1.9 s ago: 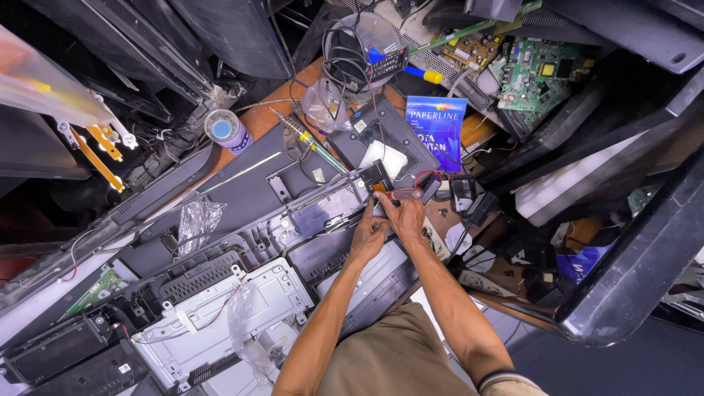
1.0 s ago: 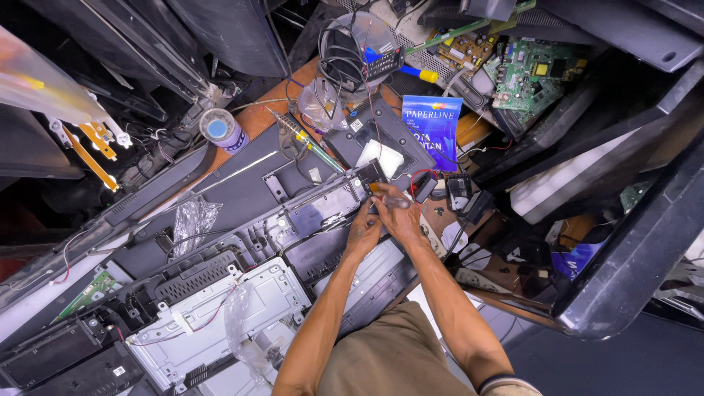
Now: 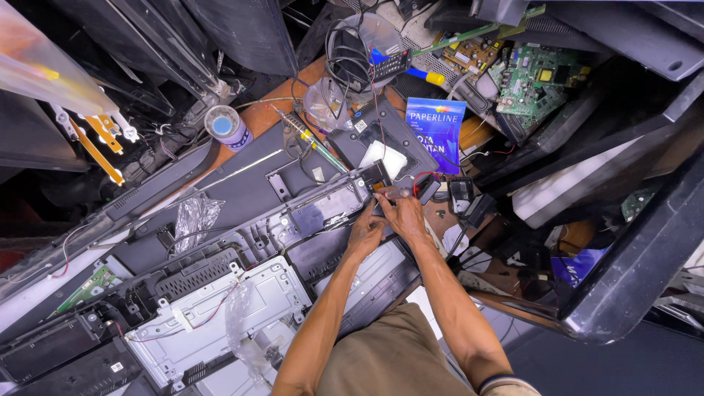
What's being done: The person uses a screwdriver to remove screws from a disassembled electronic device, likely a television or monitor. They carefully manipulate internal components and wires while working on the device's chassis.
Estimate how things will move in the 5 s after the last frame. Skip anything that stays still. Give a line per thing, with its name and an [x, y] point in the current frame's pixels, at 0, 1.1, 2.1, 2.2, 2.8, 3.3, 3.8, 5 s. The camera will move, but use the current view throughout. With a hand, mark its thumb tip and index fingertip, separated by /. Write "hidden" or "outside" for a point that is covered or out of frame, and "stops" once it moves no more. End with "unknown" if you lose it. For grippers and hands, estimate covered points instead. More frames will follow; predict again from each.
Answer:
left hand: [382, 226]/[374, 201] [380, 227]/[374, 199] [376, 223]/[370, 199] [377, 218]/[368, 190] [384, 203]/[380, 188] [400, 195]/[405, 186] [387, 191]/[390, 179] [378, 228]/[368, 203]
right hand: [380, 197]/[384, 197] [381, 200]/[383, 197] [377, 197]/[383, 195] [377, 196]/[384, 195] [393, 194]/[398, 178] [388, 197]/[388, 188] [388, 195]/[399, 173] [390, 201]/[421, 179]

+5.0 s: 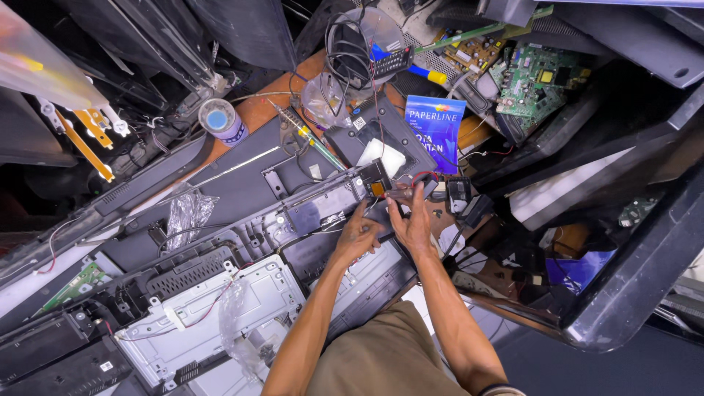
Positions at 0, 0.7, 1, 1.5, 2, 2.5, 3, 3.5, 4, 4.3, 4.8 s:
clear-handled screwdriver with red collar: [398, 196] [412, 210] [416, 211] [415, 213] [412, 210] [410, 209] [410, 209] [409, 209] [410, 195] [404, 189] [401, 188]
left hand: [375, 228]/[365, 202] [369, 209]/[370, 204] [369, 213]/[366, 208] [367, 213]/[363, 204] [365, 213]/[363, 204] [364, 211]/[362, 205] [364, 210]/[362, 206] [366, 207]/[366, 204] [379, 218]/[367, 203] [384, 218]/[371, 198] [385, 219]/[374, 197]
right hand: [389, 201]/[421, 180] [405, 216]/[457, 198] [409, 216]/[465, 200] [408, 218]/[461, 199] [406, 218]/[460, 198] [406, 216]/[458, 198] [407, 218]/[458, 199] [404, 216]/[454, 199] [405, 201]/[448, 184] [396, 195]/[434, 176] [396, 195]/[430, 176]

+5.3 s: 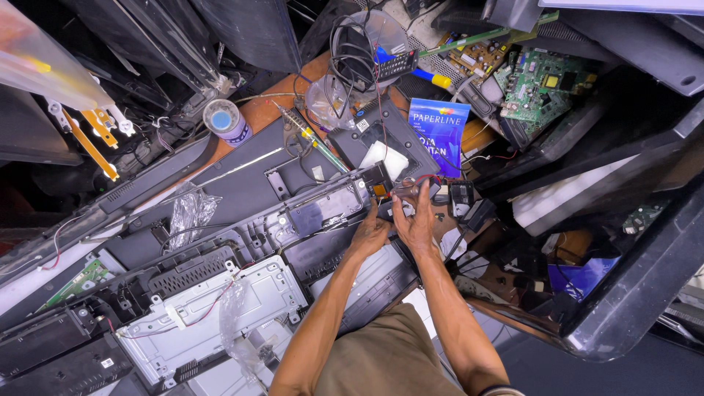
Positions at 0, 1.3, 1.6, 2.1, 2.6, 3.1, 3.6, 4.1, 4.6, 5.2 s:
clear-handled screwdriver with red collar: [404, 191] [388, 218] [387, 223] [386, 222] [395, 198] [400, 199] stops
right hand: [397, 199]/[430, 180] [383, 222]/[393, 211] [378, 227]/[386, 219] [377, 226]/[387, 217] [391, 203]/[399, 186] [404, 203]/[408, 189] [395, 207]/[406, 190] [396, 208]/[402, 194] [403, 205]/[407, 188] [403, 203]/[409, 188]

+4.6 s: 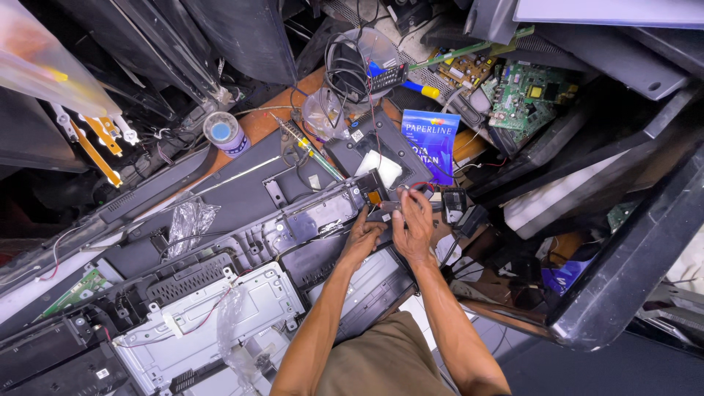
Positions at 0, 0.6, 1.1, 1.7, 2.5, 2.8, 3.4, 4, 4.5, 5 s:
left hand: [379, 230]/[366, 209] [379, 231]/[366, 209] [378, 231]/[366, 208] [387, 240]/[382, 203] [387, 240]/[381, 205] [386, 240]/[381, 204] [388, 239]/[382, 209] [387, 239]/[384, 216] [385, 239]/[382, 209] [385, 238]/[382, 202]

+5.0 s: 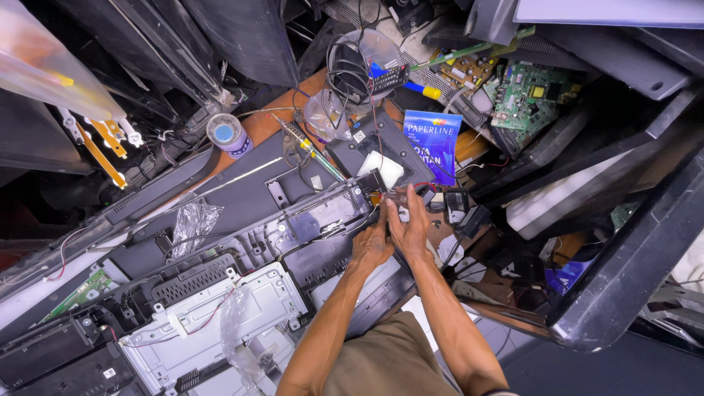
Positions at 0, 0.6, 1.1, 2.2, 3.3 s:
clear-handled screwdriver with red collar: [396, 197] [390, 196] [391, 198] [389, 198] [351, 229]
left hand: [388, 240]/[385, 204] [395, 233]/[388, 219] [393, 236]/[387, 206] [390, 253]/[387, 237] [326, 263]/[325, 246]
right hand: [390, 202]/[409, 184] [384, 203]/[400, 182] [387, 198]/[394, 184] [382, 200]/[395, 179] [342, 237]/[344, 229]

